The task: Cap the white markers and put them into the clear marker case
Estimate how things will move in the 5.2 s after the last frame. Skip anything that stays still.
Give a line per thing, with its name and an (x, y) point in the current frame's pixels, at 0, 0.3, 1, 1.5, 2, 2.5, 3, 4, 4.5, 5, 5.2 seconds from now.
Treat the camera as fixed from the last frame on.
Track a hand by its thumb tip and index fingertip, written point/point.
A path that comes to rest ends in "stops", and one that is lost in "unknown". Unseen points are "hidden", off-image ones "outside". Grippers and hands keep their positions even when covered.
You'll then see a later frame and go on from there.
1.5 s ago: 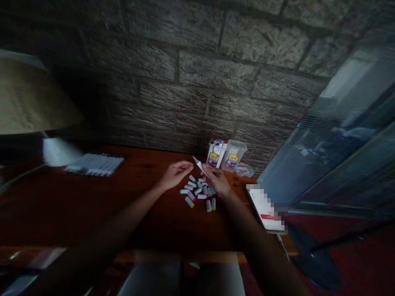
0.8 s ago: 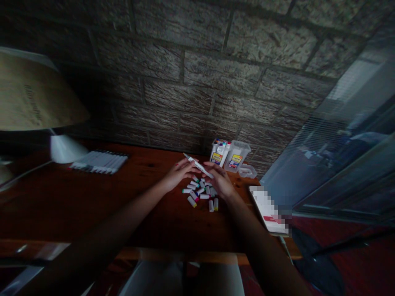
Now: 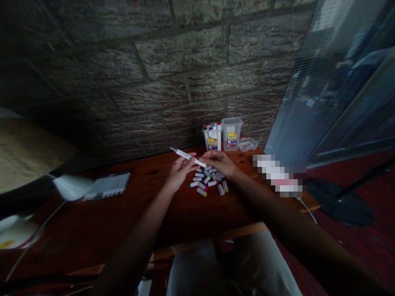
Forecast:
white marker: (187, 156) (184, 155) (202, 159) (201, 158) (190, 154) (188, 158) (191, 160) (195, 162) (195, 164) (190, 154) (185, 161)
left hand: (194, 160)/(195, 155) (192, 158)/(190, 152) (201, 166)/(201, 157) (198, 163)/(198, 171) (191, 159)/(193, 162) (189, 159)/(190, 159) (194, 161)/(196, 163) (198, 165)/(198, 168) (199, 166)/(199, 161) (192, 158)/(193, 157) (187, 156)/(184, 149)
right hand: (201, 161)/(203, 159) (200, 159)/(200, 160) (203, 155)/(203, 162) (201, 161)/(199, 165) (201, 158)/(203, 164) (201, 160)/(203, 167) (199, 163)/(204, 170) (200, 161)/(199, 164) (200, 160)/(200, 164) (201, 159)/(200, 159) (206, 158)/(206, 160)

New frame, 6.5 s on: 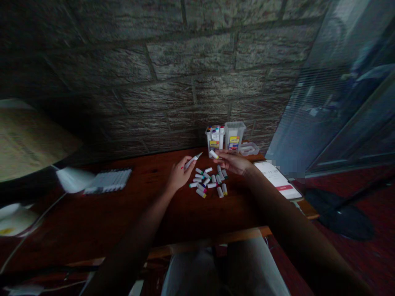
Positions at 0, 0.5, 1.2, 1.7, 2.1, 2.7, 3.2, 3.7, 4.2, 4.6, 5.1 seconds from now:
white marker: (193, 160) (195, 163) (196, 165) (197, 167) (203, 158) (210, 158) (212, 164) (204, 171) stops
white marker cap with pale yellow end: (214, 154) (212, 155) (206, 162) (213, 156) (219, 151) (219, 145) (215, 148) (200, 151) (200, 155) stops
left hand: (195, 162)/(195, 161) (198, 164)/(196, 166) (200, 167)/(198, 164) (202, 169)/(201, 164) (197, 162)/(196, 157) (209, 177)/(208, 161) (211, 185)/(207, 154) (212, 198)/(205, 152) (211, 200)/(209, 155) (211, 198)/(210, 158) (212, 197)/(210, 159)
right hand: (215, 153)/(215, 152) (215, 152)/(215, 152) (209, 160)/(208, 158) (204, 165)/(203, 161) (211, 152)/(214, 146) (216, 146)/(220, 144) (211, 149)/(216, 145) (203, 168)/(200, 148) (202, 170)/(200, 152) (202, 169)/(199, 152) (201, 167)/(198, 157)

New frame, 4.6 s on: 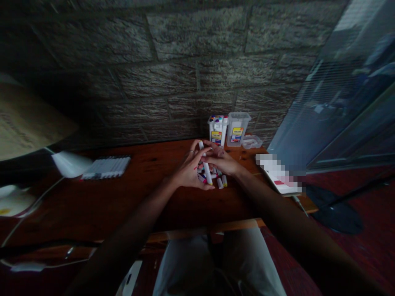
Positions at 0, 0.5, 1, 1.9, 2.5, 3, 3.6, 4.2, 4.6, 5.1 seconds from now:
white marker: (206, 166) (207, 164) (206, 163) (188, 145) (207, 148) (205, 148) (211, 151) (223, 156) (225, 159) (221, 161)
white marker cap with pale yellow end: (201, 146) (202, 146) (201, 143) (174, 137) (223, 137) (222, 138) (219, 137) (225, 139) (231, 143) (229, 144)
left hand: (211, 190)/(212, 149) (212, 189)/(212, 151) (203, 159)/(198, 138) (180, 138)/(179, 140) (203, 159)/(201, 152) (203, 157)/(203, 147) (210, 168)/(210, 153) (207, 163)/(209, 156) (208, 162)/(209, 162) (208, 163)/(209, 164)
right hand: (203, 160)/(201, 143) (202, 158)/(199, 148) (203, 158)/(198, 145) (202, 156)/(199, 155) (216, 140)/(213, 140) (217, 139)/(219, 133) (213, 143)/(220, 132) (227, 135)/(223, 136) (231, 133)/(226, 140) (229, 135)/(227, 144)

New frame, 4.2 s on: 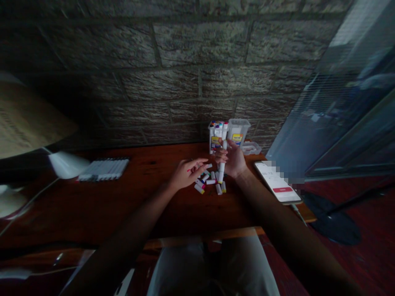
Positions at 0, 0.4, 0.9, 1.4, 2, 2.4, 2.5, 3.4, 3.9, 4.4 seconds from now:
white marker: (223, 162) (224, 165) (221, 167) (218, 159) (203, 154) (200, 157) (199, 155) (198, 159) stops
white marker cap with pale yellow end: (225, 145) (231, 149) (229, 150) (228, 149) (213, 149) (209, 152) (208, 151) (208, 155) stops
left hand: (207, 168)/(209, 162) (207, 168)/(209, 167) (207, 168)/(208, 170) (212, 173)/(213, 166) (200, 160)/(201, 153) (199, 161)/(201, 158) (200, 161)/(201, 157) (201, 162)/(201, 158) (201, 162)/(201, 160) (202, 162)/(202, 157)
right hand: (227, 141)/(223, 142) (231, 139)/(226, 146) (229, 141)/(227, 150) (230, 141)/(226, 148) (217, 143)/(213, 145) (207, 154)/(207, 148) (207, 154)/(207, 148) (204, 159)/(204, 154) (204, 157)/(203, 153) (202, 159)/(202, 156)

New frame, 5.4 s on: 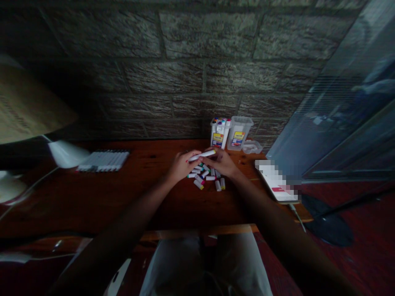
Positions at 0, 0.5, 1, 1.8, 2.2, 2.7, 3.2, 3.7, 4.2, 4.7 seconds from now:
white marker: (200, 155) (201, 153) (204, 157) (210, 166) (209, 166) (210, 168) (207, 168) (201, 160) (189, 146) (195, 152)
white marker cap with pale yellow end: (210, 153) (214, 150) (218, 153) (225, 167) (224, 168) (225, 168) (220, 169) (215, 160) (215, 210) (213, 208)
left hand: (201, 160)/(203, 155) (200, 157)/(200, 155) (203, 161)/(201, 159) (208, 170)/(206, 169) (208, 170)/(206, 170) (210, 172)/(207, 171) (207, 171)/(205, 170) (203, 164)/(201, 163) (192, 149)/(189, 152) (196, 153)/(195, 153)
right hand: (201, 159)/(204, 157) (204, 154)/(207, 152) (228, 136)/(211, 153) (237, 131)/(215, 146) (235, 133)/(214, 147) (231, 134)/(214, 150) (229, 134)/(214, 151) (227, 135)/(217, 148) (208, 170)/(208, 174) (212, 215)/(208, 212)

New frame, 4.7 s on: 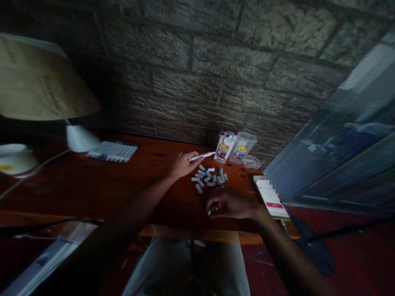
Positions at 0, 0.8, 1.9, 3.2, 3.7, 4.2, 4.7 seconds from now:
white marker: (201, 156) (203, 159) (204, 163) (220, 159) (224, 165) (230, 163) (230, 164)
white marker cap with pale yellow end: (212, 210) (222, 155) (213, 162) (228, 151) (228, 151) (237, 149) (237, 151)
left hand: (203, 157)/(201, 157) (205, 162)/(204, 162) (206, 165)/(205, 164) (212, 170)/(212, 168) stops
right hand: (212, 216)/(208, 212) (226, 151)/(222, 156) (217, 158)/(211, 159) (221, 155)/(220, 155) (230, 148)/(225, 154) (249, 144)/(233, 157) (246, 144)/(235, 160)

